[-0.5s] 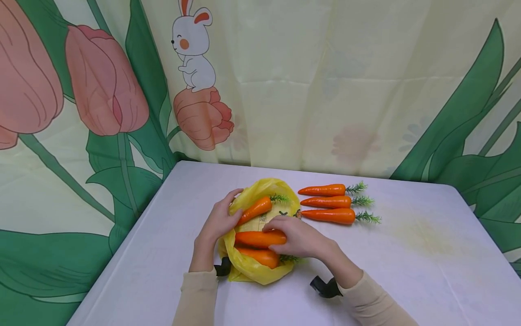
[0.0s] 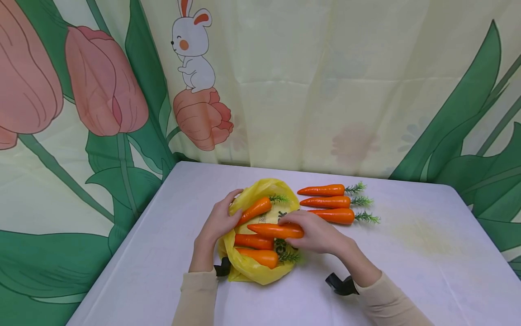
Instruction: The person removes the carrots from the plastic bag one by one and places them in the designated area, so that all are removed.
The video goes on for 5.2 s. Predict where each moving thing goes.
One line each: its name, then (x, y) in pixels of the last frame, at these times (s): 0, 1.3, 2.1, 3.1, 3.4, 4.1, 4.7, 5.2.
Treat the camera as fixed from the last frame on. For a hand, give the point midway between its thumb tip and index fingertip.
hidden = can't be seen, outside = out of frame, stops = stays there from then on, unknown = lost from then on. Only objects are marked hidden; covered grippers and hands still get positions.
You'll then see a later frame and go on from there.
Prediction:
orange artificial carrot with green leaves: (281, 231) (324, 222) (331, 231) (334, 229) stops
right hand: (285, 235) (325, 229) (337, 235) (346, 234) (346, 232) (341, 227) (318, 223) (303, 224)

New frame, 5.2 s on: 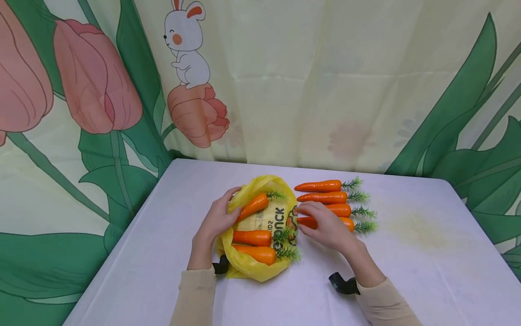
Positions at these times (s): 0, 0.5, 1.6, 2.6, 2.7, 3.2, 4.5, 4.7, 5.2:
orange artificial carrot with green leaves: (252, 238) (252, 238) (252, 238) (252, 237) (253, 236) (253, 236) (264, 227) (267, 224) (273, 219)
right hand: (300, 221) (285, 223) (259, 231) (256, 236) (256, 237) (257, 238) (270, 229) (273, 227) (281, 221)

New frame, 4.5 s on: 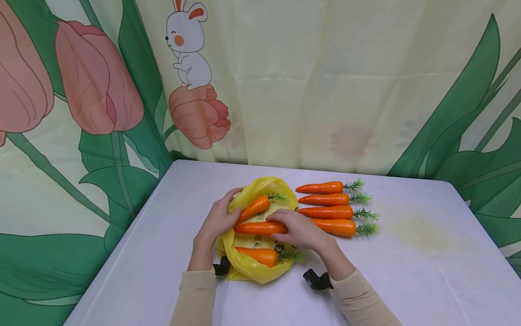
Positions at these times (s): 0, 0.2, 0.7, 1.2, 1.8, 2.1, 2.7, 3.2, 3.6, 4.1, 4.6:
orange artificial carrot with green leaves: (265, 228) (268, 226) (274, 221) (285, 220) (302, 222) (311, 224) (326, 228) (334, 235) (335, 244) stops
right hand: (272, 230) (274, 228) (282, 223) (291, 223) (307, 224) (314, 226) (333, 232) (343, 240) (341, 248) (344, 250) (347, 250)

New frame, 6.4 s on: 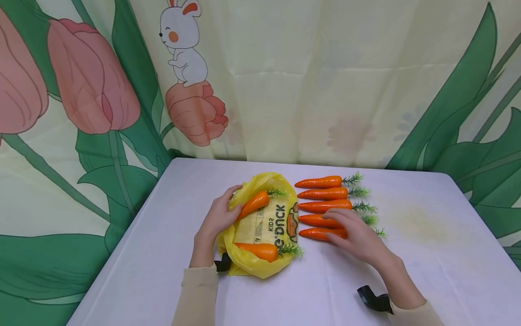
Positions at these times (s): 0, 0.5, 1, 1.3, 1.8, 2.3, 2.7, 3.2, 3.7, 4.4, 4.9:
orange artificial carrot with green leaves: (261, 251) (261, 251) (261, 251) (261, 251) (261, 251) (261, 251) (260, 250) (260, 251) (261, 249) (270, 237) (283, 227)
right hand: (328, 228) (307, 225) (291, 226) (278, 230) (262, 239) (257, 248) (258, 252) (260, 254) (261, 253) (277, 239) (291, 229)

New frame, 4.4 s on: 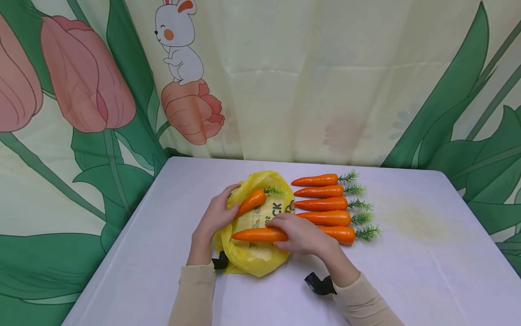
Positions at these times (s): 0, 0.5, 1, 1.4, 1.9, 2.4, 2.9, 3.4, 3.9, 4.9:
orange artificial carrot with green leaves: (266, 235) (279, 225) (300, 214) (316, 207) (337, 200) (354, 193) (367, 189) (379, 184) (386, 182) (388, 188)
right hand: (273, 237) (287, 227) (306, 215) (324, 210) (345, 203) (361, 197) (374, 192) (384, 187) (392, 185) (396, 191)

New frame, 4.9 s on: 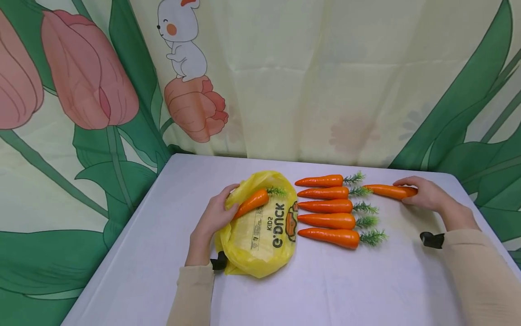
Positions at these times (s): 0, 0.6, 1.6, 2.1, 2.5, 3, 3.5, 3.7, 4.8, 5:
right hand: (404, 194) (407, 193) (404, 187) (390, 178) (361, 177) (320, 178) (289, 183) (279, 186) (261, 198) (260, 199)

